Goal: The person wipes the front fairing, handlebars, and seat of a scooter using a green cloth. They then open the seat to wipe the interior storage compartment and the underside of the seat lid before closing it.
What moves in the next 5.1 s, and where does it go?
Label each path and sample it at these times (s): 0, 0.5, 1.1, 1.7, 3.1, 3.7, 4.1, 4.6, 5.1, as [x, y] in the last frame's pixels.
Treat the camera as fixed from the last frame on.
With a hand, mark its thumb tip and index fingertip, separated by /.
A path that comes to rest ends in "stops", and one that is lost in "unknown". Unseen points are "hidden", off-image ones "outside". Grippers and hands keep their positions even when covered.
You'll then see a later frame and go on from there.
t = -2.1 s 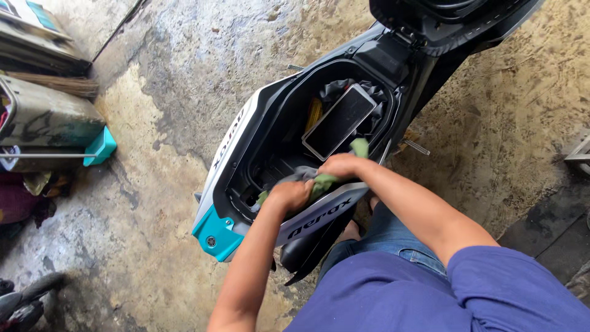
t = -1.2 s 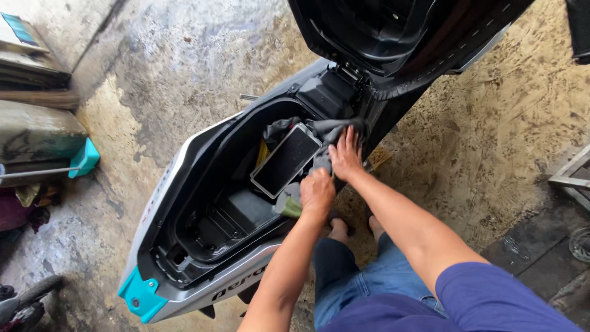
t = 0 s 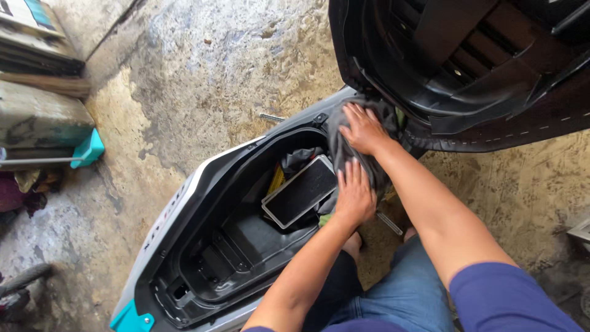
green and grey cloth: [355, 152] [347, 122] [350, 117] [352, 144] [349, 191] [357, 189] [306, 133] [341, 203] [349, 197]
left hand: [373, 190]/[359, 166] [354, 149]/[336, 136] [366, 165]/[350, 148] [368, 193]/[364, 173] [346, 225]/[346, 201] [352, 217]/[355, 191] [355, 198]/[353, 183] [324, 242]/[321, 232] [338, 232]/[337, 223]
right hand: [341, 128]/[346, 107] [344, 126]/[342, 108] [323, 139]/[319, 123] [351, 154]/[356, 124] [355, 176]/[375, 158] [372, 199]/[374, 180] [325, 145]/[318, 130] [357, 193]/[356, 182] [365, 193]/[366, 179]

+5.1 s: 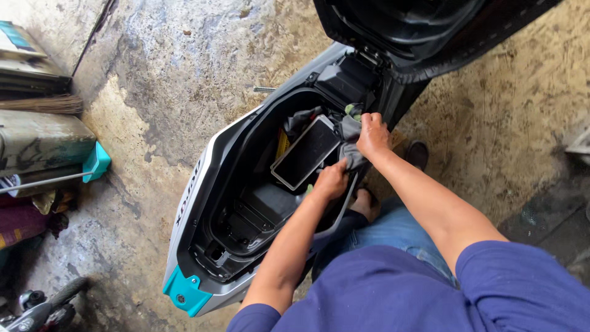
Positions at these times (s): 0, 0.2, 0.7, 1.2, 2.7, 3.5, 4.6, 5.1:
green and grey cloth: [349, 143] [340, 170] [356, 145] [348, 141] outside [281, 12] [307, 143] [391, 88]
black scooter seat: [424, 32] [424, 32] [424, 32] [424, 32] outside outside [237, 43] outside
left hand: [345, 177]/[343, 170] [333, 199]/[336, 178] [342, 182]/[342, 169] [354, 121]/[354, 101] outside outside [278, 86]/[294, 15] [417, 57]/[419, 26]
right hand: [363, 136]/[362, 124] [361, 167]/[355, 154] [353, 132]/[364, 116] [363, 220]/[353, 183] unknown

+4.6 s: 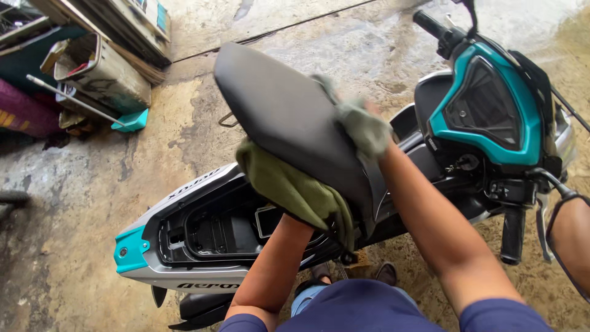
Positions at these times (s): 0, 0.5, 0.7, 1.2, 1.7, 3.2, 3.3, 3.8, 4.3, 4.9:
green and grey cloth: [293, 189] [357, 201] [358, 204] [335, 224] [300, 239] [414, 126] [423, 123] [437, 94] [436, 57] [396, 69]
pale grey-green cloth: [360, 124] [421, 175] [432, 175] [390, 210] [350, 186] [497, 144] [505, 143] [527, 94] [518, 96] [465, 109]
black scooter seat: [295, 124] [354, 121] [362, 121] [277, 117] [236, 151] [496, 76] [492, 81] [493, 69] [479, 71] [449, 81]
left hand: [298, 155]/[324, 134] [376, 193]/[389, 181] [374, 192]/[382, 178] [357, 198]/[360, 186] [319, 211]/[319, 199] [445, 137]/[442, 110] [451, 128]/[453, 102] [464, 95]/[463, 66] [479, 54]/[469, 27] [432, 26]/[437, 18]
right hand: [321, 101]/[314, 72] [366, 169]/[354, 144] [399, 155]/[388, 127] [374, 178]/[361, 158] [348, 180]/[345, 162] [546, 124]/[536, 104] [543, 123]/[536, 106] [564, 59]/outside [555, 69]/[564, 45] [521, 81]/[531, 36]

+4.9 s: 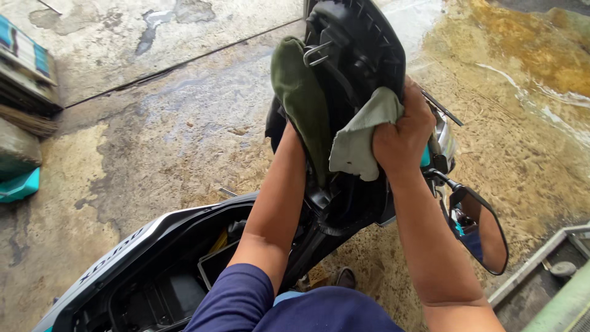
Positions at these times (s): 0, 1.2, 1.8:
green and grey cloth: [301, 101] [281, 79] [296, 90]
pale grey-green cloth: [363, 136] [354, 148] [361, 151]
black scooter seat: [346, 111] [331, 111] [345, 111]
left hand: [322, 62]/[324, 54] [299, 47]/[299, 29] [323, 63]/[324, 52]
right hand: [397, 109]/[395, 74] [381, 106]/[385, 83] [386, 114]/[391, 83]

